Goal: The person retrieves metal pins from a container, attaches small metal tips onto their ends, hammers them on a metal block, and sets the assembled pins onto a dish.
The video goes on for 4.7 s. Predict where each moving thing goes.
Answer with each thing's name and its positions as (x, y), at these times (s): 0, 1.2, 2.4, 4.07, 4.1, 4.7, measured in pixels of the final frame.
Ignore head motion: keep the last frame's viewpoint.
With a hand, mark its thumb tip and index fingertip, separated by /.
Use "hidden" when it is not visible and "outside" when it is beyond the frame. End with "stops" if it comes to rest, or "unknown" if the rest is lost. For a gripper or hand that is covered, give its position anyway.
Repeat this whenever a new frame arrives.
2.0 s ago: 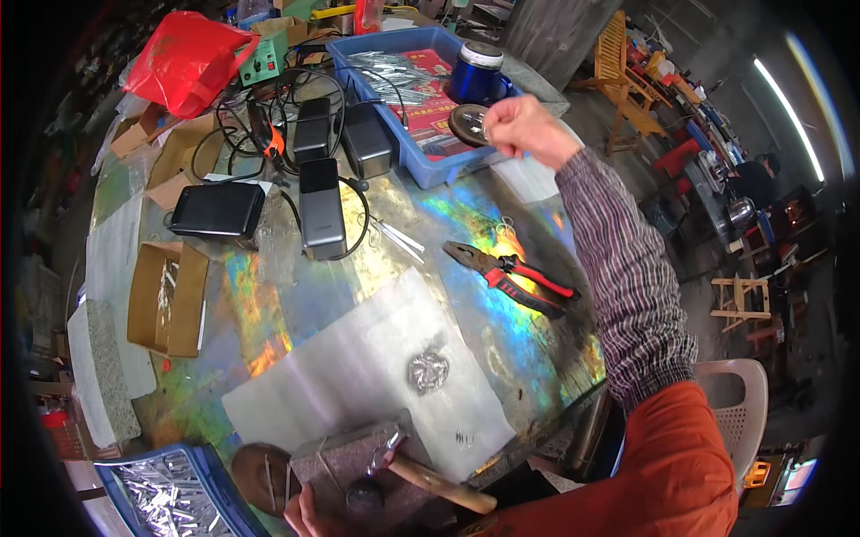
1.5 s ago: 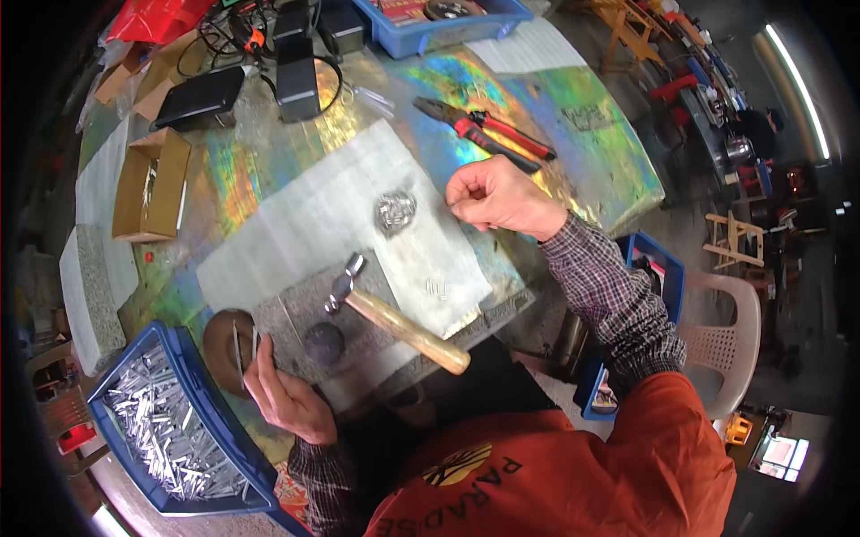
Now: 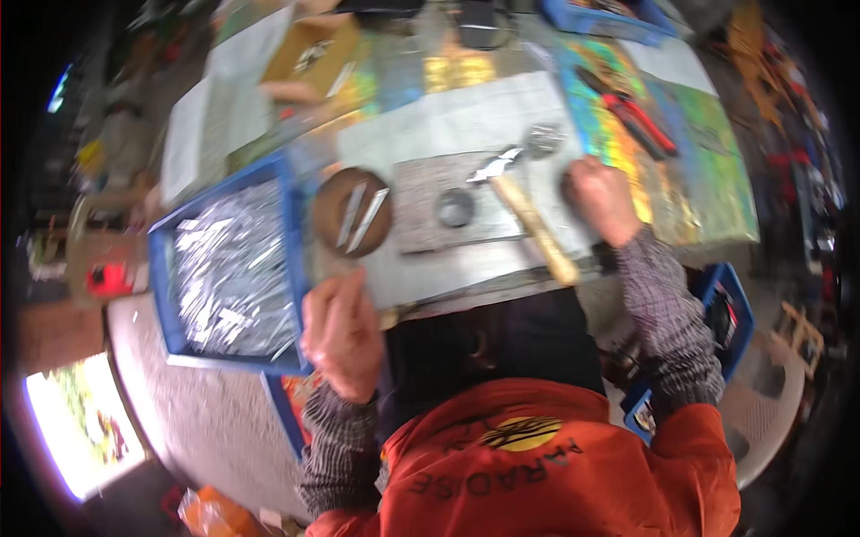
long silver metal pin: hidden hidden (347, 241) (431, 261) (429, 263) (435, 269)
tiny metal tip: hidden hidden (571, 189) (491, 295) stops
left hand: (346, 296)/(352, 273) (259, 221)/(258, 217) (341, 280)/(334, 258) (444, 268)/(444, 248) (444, 270)/(444, 249) (447, 278)/(449, 254)
right hand: (571, 182)/(577, 182) (581, 190)/(587, 183) (582, 199)/(581, 186) (506, 298)/(511, 289) (504, 298)/(510, 289) (498, 301)/(504, 293)

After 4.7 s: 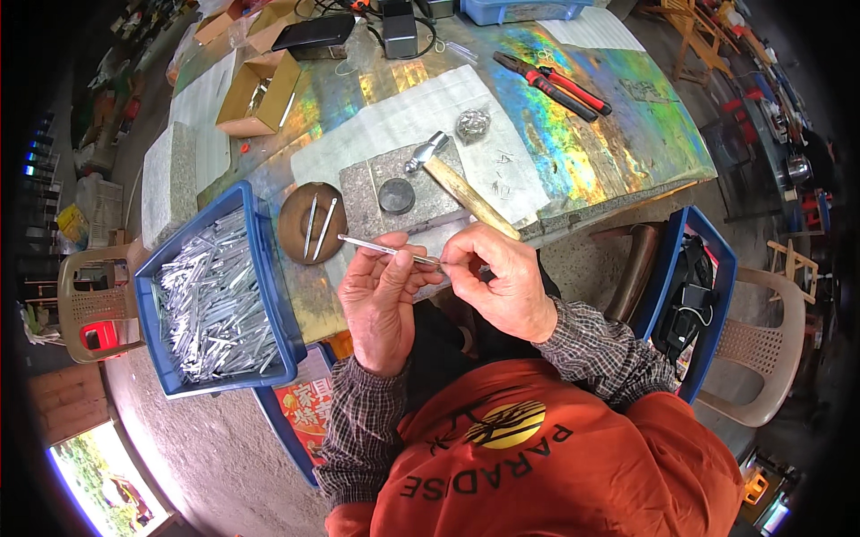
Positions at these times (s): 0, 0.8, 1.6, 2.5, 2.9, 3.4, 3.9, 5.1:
wooden-handled ball-peen hammer: (461, 189) (461, 189) (461, 189) (453, 184) (462, 178) (512, 182) (519, 167) (458, 180)
long silver metal pin: (387, 250) (385, 254) (378, 243) (369, 189) (388, 189) (400, 189) (400, 189) (372, 220)
tiny metal tip: (439, 263) (438, 260) (427, 251) hidden hidden hidden hidden hidden
left hand: (398, 255)/(398, 235) (404, 257)/(401, 240) (392, 247)/(390, 230) (381, 193)/(381, 185) (393, 199)/(387, 187) (396, 197)/(390, 182) (399, 196)/(393, 180) (391, 231)/(396, 216)
right hand: (451, 268)/(453, 258) (448, 263)/(454, 264) (434, 255)/(442, 253) (482, 227)/(476, 186) (489, 212)/(486, 176) (521, 239)/(521, 181) (533, 241)/(530, 181) (489, 211)/(483, 177)

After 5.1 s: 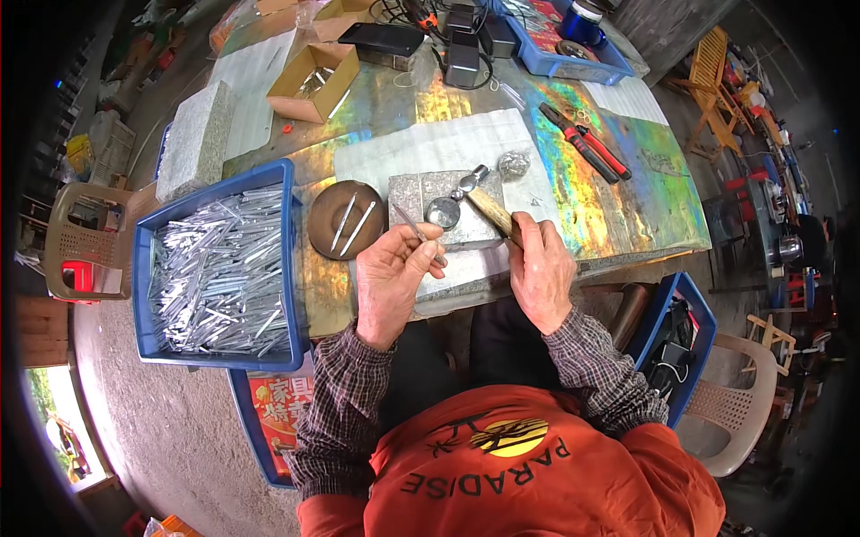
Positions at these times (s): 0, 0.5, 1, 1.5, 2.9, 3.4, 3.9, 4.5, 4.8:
long silver metal pin: (415, 230) (460, 279) (449, 294) (448, 289) (451, 284) (447, 298) (443, 308) (406, 264) (345, 219)
left hand: (432, 244)/(437, 232) (459, 303)/(458, 291) (448, 302)/(451, 282) (429, 292)/(428, 270) (435, 296)/(443, 277) (436, 311)/(432, 286) (434, 321)/(437, 302) (395, 291)/(393, 276) (345, 239)/(342, 234)
right hand: (514, 245)/(518, 214) (456, 279)/(459, 266) (452, 306)/(460, 295) (467, 304)/(464, 286) (471, 286)/(467, 274) (456, 303)/(467, 292) (451, 312)/(462, 305) (462, 281)/(459, 262) (470, 287)/(463, 280)

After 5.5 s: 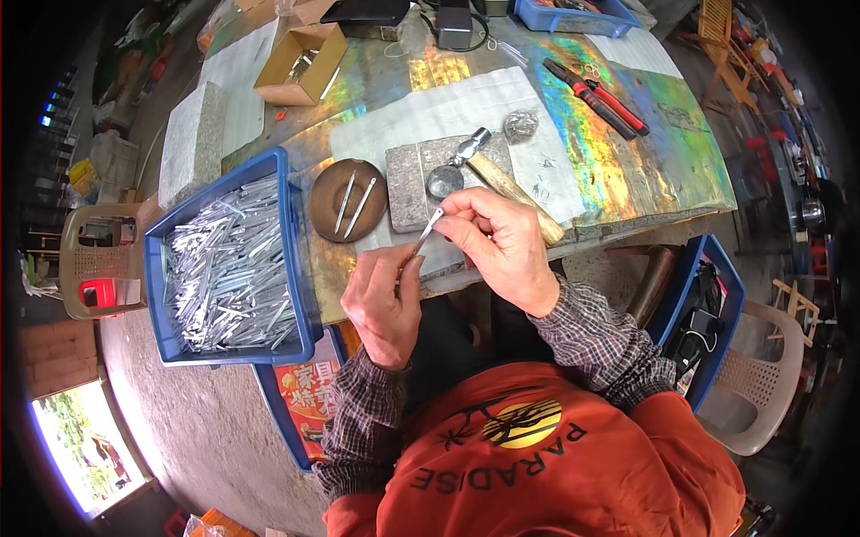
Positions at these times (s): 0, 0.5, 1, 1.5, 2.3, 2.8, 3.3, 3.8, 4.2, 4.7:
long silver metal pin: (426, 232) (432, 257) (421, 258) (392, 227) (392, 236) (356, 194) (352, 202) stops
left hand: (412, 261)/(409, 248) (419, 278)/(416, 267) (411, 274)/(409, 265) (389, 251)/(381, 241) (395, 259)/(400, 246) (347, 213)/(344, 208) (337, 255)/(336, 243) (277, 310)/(274, 306) (251, 331)/(251, 326) (433, 293)/(436, 284)
right hand: (443, 225)/(447, 219) (448, 236)/(453, 243) (473, 217)/(475, 223) (470, 224)/(469, 227) (466, 240)/(465, 240) (476, 244)/(474, 245) (498, 237)/(494, 236) (490, 247)/(487, 249) (483, 254)/(483, 254) (479, 262)/(475, 245)

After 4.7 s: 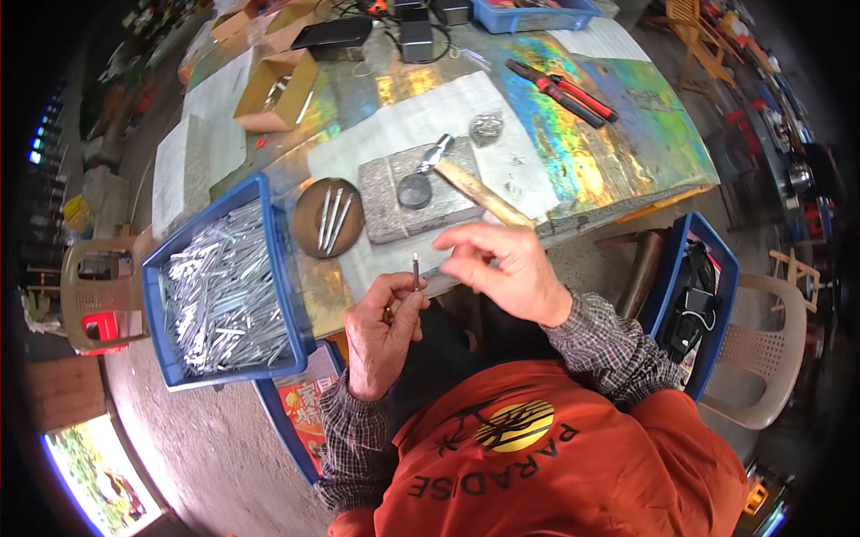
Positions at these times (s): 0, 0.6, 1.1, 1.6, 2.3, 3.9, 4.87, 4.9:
long silver metal pin: (415, 275) (407, 258) (395, 245) (392, 239) (395, 242) (399, 244) (393, 248) (392, 248)
left hand: (414, 296)/(416, 288) (421, 274)/(419, 263) (408, 252)/(408, 243) (404, 248)/(404, 236) (404, 250)/(399, 237) (418, 255)/(405, 246) (408, 256)/(396, 247) (408, 256)/(396, 247)
right hand: (453, 262)/(448, 246) (522, 158)/(522, 155) (511, 150)/(516, 153) (523, 175)/(523, 167) (453, 260)/(453, 249) (457, 263)/(463, 262) (452, 258)/(455, 258) (451, 259)/(455, 261)

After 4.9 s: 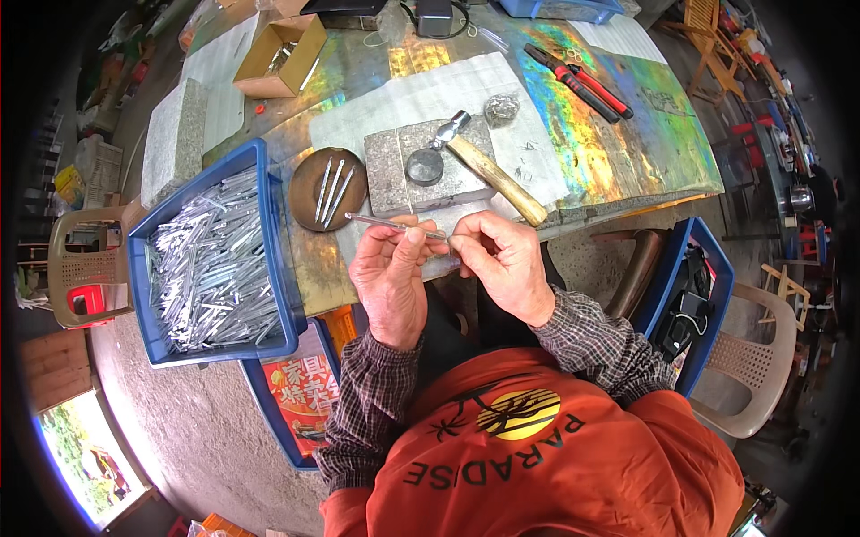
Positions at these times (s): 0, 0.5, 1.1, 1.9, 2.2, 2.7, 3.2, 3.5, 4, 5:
wooden-handled ball-peen hammer: (486, 170) (486, 170) (486, 170) (486, 170) (486, 170) (486, 170) (533, 157) (541, 180) (512, 175) (492, 168)
long silver metal pin: (396, 226) (395, 206) (394, 154) (412, 152) (414, 171) (432, 177) (438, 173) (436, 175) (438, 177) (364, 183)
left hand: (413, 236)/(401, 225) (406, 210)/(402, 197) (412, 160)/(405, 152) (411, 174)/(407, 156) (415, 173)/(413, 151) (417, 172)/(413, 156) (425, 170)/(418, 161) (423, 171)/(417, 162) (421, 171)/(415, 162) (365, 176)/(376, 172)
right hand: (458, 242)/(461, 244) (454, 231)/(456, 228) (470, 213)/(471, 212) (417, 163)/(416, 142) (422, 180)/(426, 168) (465, 205)/(459, 164) (540, 195)/(549, 164) (546, 222)/(556, 187) (538, 220)/(549, 191) (519, 202)/(524, 171)

